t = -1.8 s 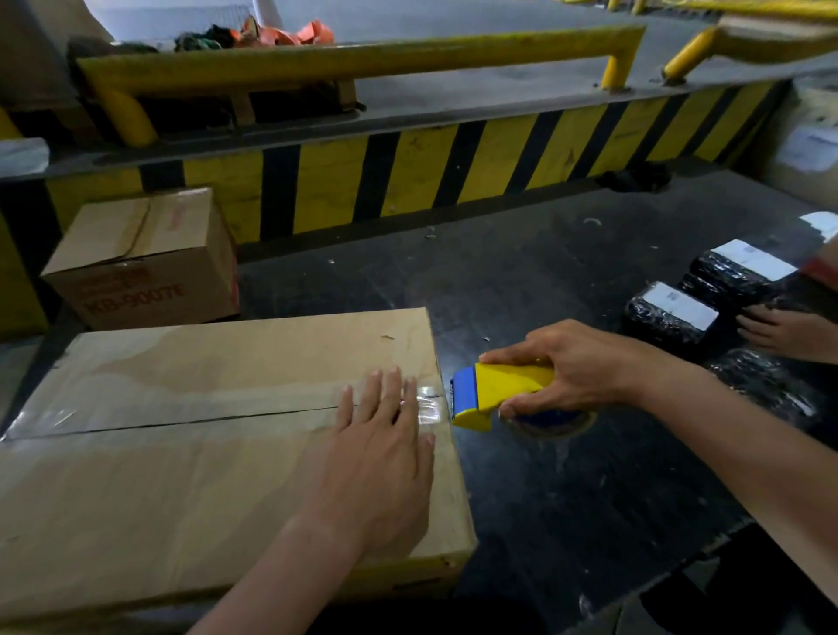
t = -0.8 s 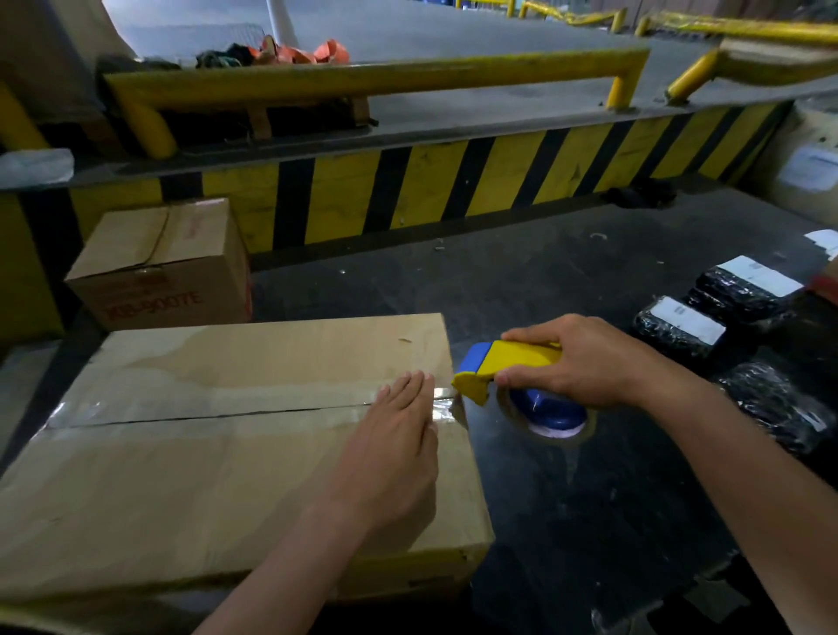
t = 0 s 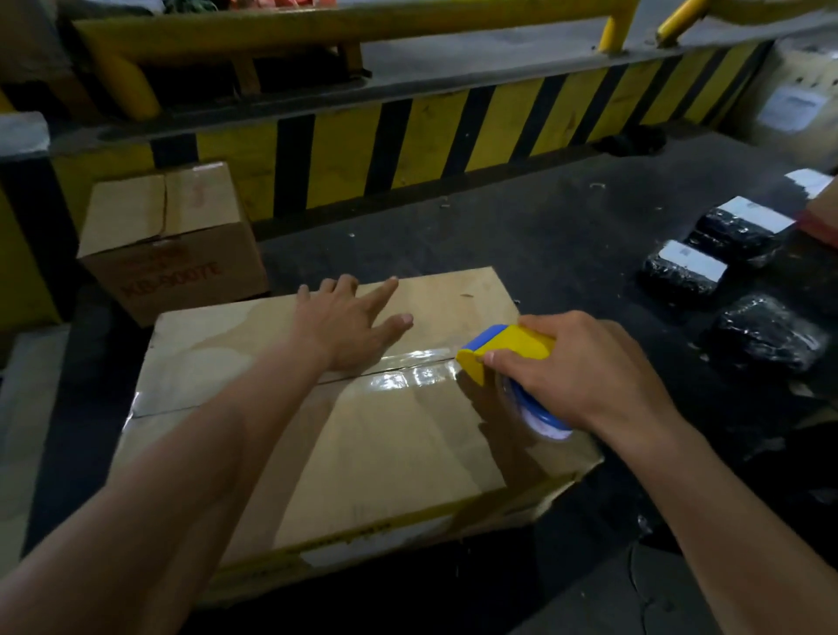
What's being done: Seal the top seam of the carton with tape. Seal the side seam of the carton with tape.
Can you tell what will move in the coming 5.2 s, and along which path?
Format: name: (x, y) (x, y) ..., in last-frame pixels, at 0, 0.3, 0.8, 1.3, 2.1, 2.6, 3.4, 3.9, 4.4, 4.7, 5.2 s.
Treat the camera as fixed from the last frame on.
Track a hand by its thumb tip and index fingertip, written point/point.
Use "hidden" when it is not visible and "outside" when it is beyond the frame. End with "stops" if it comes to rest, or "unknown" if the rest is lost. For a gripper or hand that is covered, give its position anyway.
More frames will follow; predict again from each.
yellow and blue tape dispenser: (517, 367) (472, 338) (451, 324) (460, 310) (459, 321) (463, 326) (456, 316) (460, 298) (457, 295) stops
large brown carton with yellow stripe: (347, 419) (307, 456) (306, 445) stops
left hand: (410, 316)/(395, 276) (361, 328)/(336, 289) (383, 289)/(389, 298) (408, 270)/(422, 292) (401, 307)/(416, 292) (406, 296)/(422, 297) (395, 283)/(402, 284) (414, 252)/(416, 254) (413, 255)/(414, 255) (410, 258)/(414, 259) (411, 265)/(412, 267)
right hand: (494, 346)/(529, 342) (444, 324)/(469, 299) (435, 331)/(458, 267) (449, 319)/(472, 251) (455, 336)/(464, 267) (457, 343)/(467, 273) (446, 332)/(469, 260) (436, 294)/(477, 245) (438, 284)/(471, 250) (433, 288)/(471, 263) (427, 286)/(461, 259)

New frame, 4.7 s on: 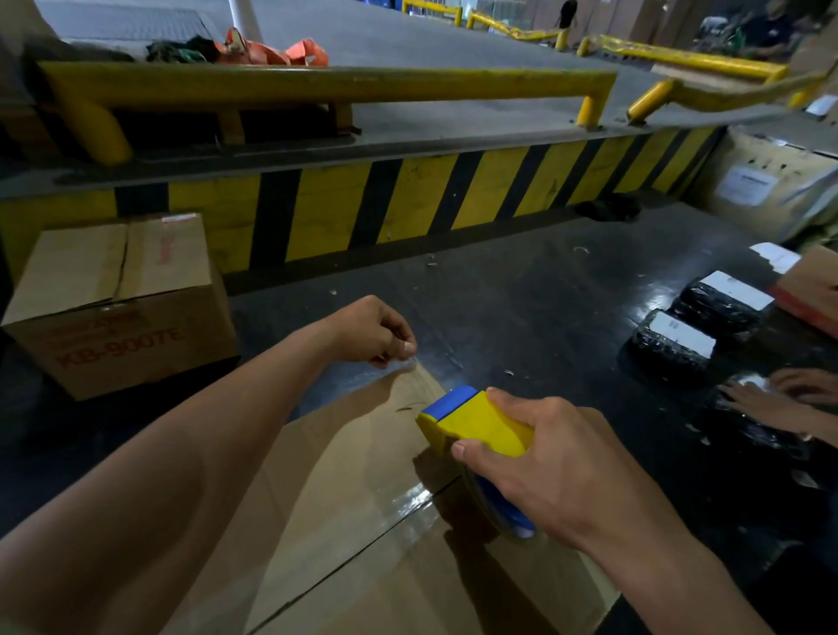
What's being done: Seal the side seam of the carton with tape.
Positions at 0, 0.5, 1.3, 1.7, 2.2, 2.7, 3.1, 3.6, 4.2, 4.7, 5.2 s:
yellow and blue tape dispenser: (478, 435) (470, 430) (464, 427) (464, 430) (482, 444) (516, 523) (483, 591) outside (467, 628) outside outside
large brown carton with yellow stripe: (367, 537) (367, 537) (367, 537) (345, 551) (338, 569) outside outside outside outside outside outside
left hand: (407, 349)/(411, 351) (408, 355)/(408, 357) (404, 357)/(410, 346) (414, 362)/(415, 362) (435, 374)/(429, 359) (418, 439)/(411, 455) (394, 485)/(409, 450) (400, 495)/(406, 476) (418, 507)/(424, 496) (410, 543)/(436, 506) (396, 561)/(409, 499)
right hand: (453, 434)/(490, 384) (444, 426)/(478, 376) (434, 421)/(468, 367) (433, 425)/(468, 372) (458, 446)/(469, 392) (471, 522)/(484, 459) (445, 578)/(494, 546) (435, 634)/(481, 621) (429, 619)/(479, 555) outside outside/(459, 600)

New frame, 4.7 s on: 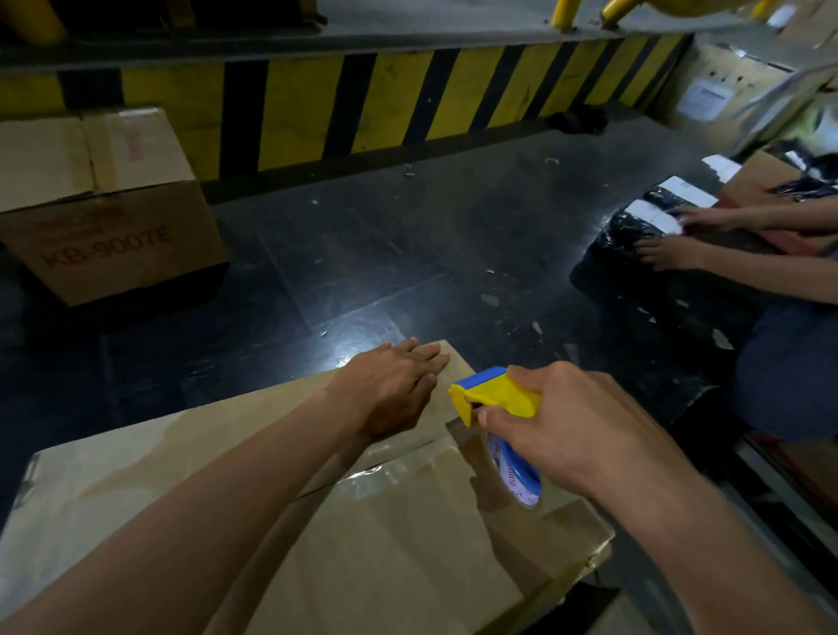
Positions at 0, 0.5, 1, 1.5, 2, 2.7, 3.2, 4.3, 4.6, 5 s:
yellow and blue tape dispenser: (500, 408) (489, 405) (439, 378) (449, 388) (441, 407) (481, 447) (498, 468) (557, 535) (546, 511) (582, 534)
large brown carton with yellow stripe: (321, 504) (298, 506) (250, 511) (261, 529) (257, 535) (262, 540) (269, 557) (267, 604) (259, 608) (263, 595)
left hand: (433, 371)/(449, 349) (430, 370)/(428, 342) (368, 351)/(373, 333) (383, 369)/(375, 335) (379, 378)/(375, 354) (408, 369)/(414, 346) (415, 401)/(425, 370) (441, 448)/(458, 411) (479, 579)/(478, 446) (463, 533)/(468, 422)
right hand: (497, 402)/(510, 408) (468, 398)/(490, 371) (422, 371)/(441, 354) (433, 384)/(457, 378) (427, 412)/(451, 382) (452, 447)/(482, 413) (478, 481)/(505, 435) (541, 547)/(553, 456) (528, 520)/(528, 452) (565, 551)/(554, 456)

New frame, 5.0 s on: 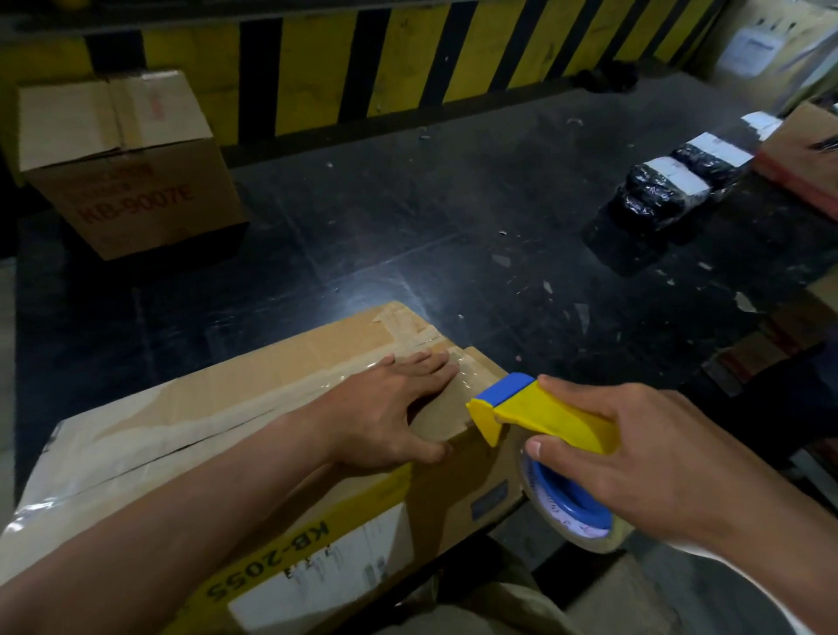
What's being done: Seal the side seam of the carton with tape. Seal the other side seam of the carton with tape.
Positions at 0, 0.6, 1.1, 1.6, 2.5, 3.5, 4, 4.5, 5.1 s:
yellow and blue tape dispenser: (550, 432) (498, 394) (490, 402) (491, 406) (514, 406) (482, 432) (530, 391) (445, 352) (193, 390)
large brown carton with yellow stripe: (262, 471) (257, 381) (267, 378) (267, 373) (268, 377) (272, 374) (290, 388) (298, 370) (298, 370)
left hand: (449, 447)/(460, 353) (436, 400)/(441, 327) (438, 385)/(442, 334) (445, 346)/(448, 310) (449, 340)/(435, 301) (455, 353)/(445, 306) (468, 347)/(431, 294) (361, 344)/(359, 330) (127, 430)/(141, 415)
right hand: (530, 442)/(532, 369) (490, 400)/(500, 357) (484, 414)/(497, 360) (487, 420)/(506, 364) (507, 420)/(528, 361) (478, 427)/(487, 425) (526, 389)/(528, 378) (440, 359)/(432, 307) (175, 404)/(186, 332)

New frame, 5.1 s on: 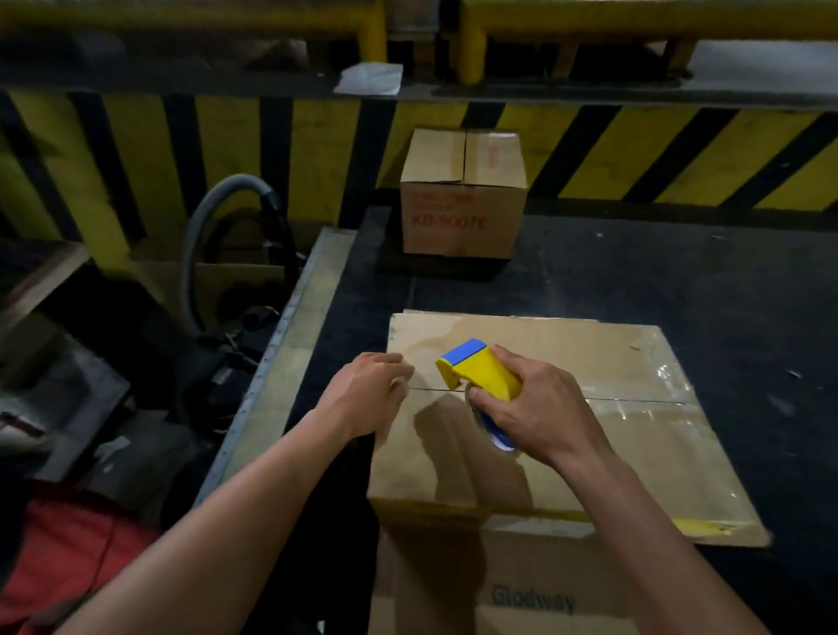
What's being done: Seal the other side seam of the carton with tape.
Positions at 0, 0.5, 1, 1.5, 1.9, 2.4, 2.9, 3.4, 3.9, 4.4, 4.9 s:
yellow and blue tape dispenser: (482, 377) (431, 360) (421, 352) (393, 335) (391, 339) (392, 346) (391, 346) (384, 347) (387, 383) (391, 380) (386, 407)
large brown carton with yellow stripe: (557, 412) (557, 412) (557, 412) (557, 412) (557, 412) (557, 412) (557, 412) (536, 405) stops
left hand: (405, 379)/(412, 372) (419, 324)/(423, 342) (403, 338)/(413, 340) (401, 301)/(402, 301) (409, 307)/(410, 305) (411, 311)/(413, 312) (412, 300)/(411, 302) (411, 322)/(413, 314) (421, 333)/(411, 331) (424, 347)/(417, 303) (418, 333)/(418, 305)
right hand: (471, 381)/(493, 331) (425, 371)/(449, 319) (409, 360)/(437, 313) (378, 340)/(420, 304) (377, 341)/(415, 311) (379, 345)/(413, 324) (377, 342)/(416, 318) (371, 346)/(399, 337) (376, 383)/(414, 352) (382, 385)/(411, 357) (375, 407)/(416, 369)

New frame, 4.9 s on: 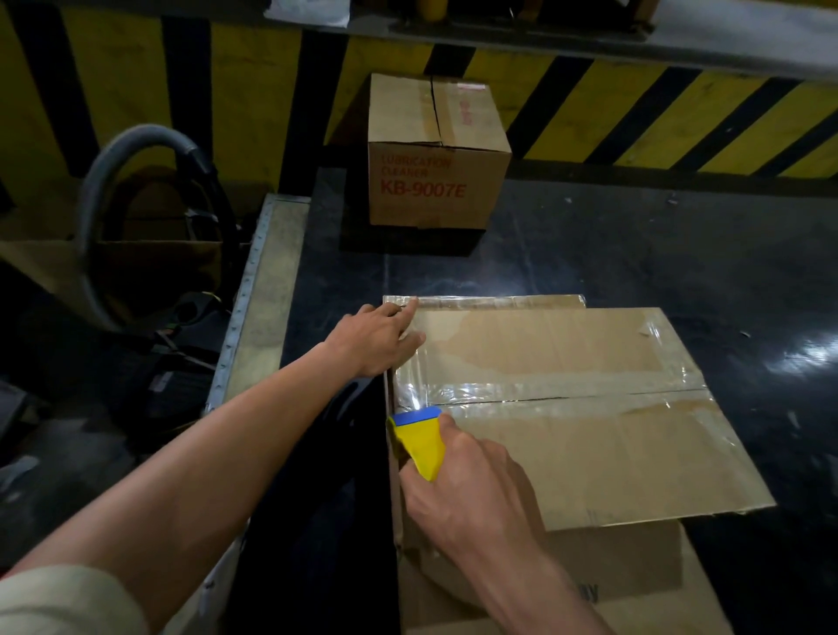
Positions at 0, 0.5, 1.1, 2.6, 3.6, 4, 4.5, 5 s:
yellow and blue tape dispenser: (420, 440) (421, 438) (432, 502) (437, 561) (445, 580) outside outside outside
large brown carton with yellow stripe: (566, 411) (567, 411) (566, 415) (565, 420) (570, 427) (565, 432) (567, 433) (560, 436)
left hand: (422, 332)/(414, 297) (420, 358)/(422, 317) (425, 371)/(420, 316) (448, 417)/(419, 330) (451, 443)/(433, 367) (454, 451)/(432, 366) (454, 489)/(434, 390) (455, 491)/(435, 388)
right hand: (412, 445)/(445, 387) (415, 442)/(449, 387) (425, 525)/(443, 492) (419, 591)/(462, 495) (431, 613)/(480, 509) outside/(476, 558) outside/(475, 562) outside/(487, 587)

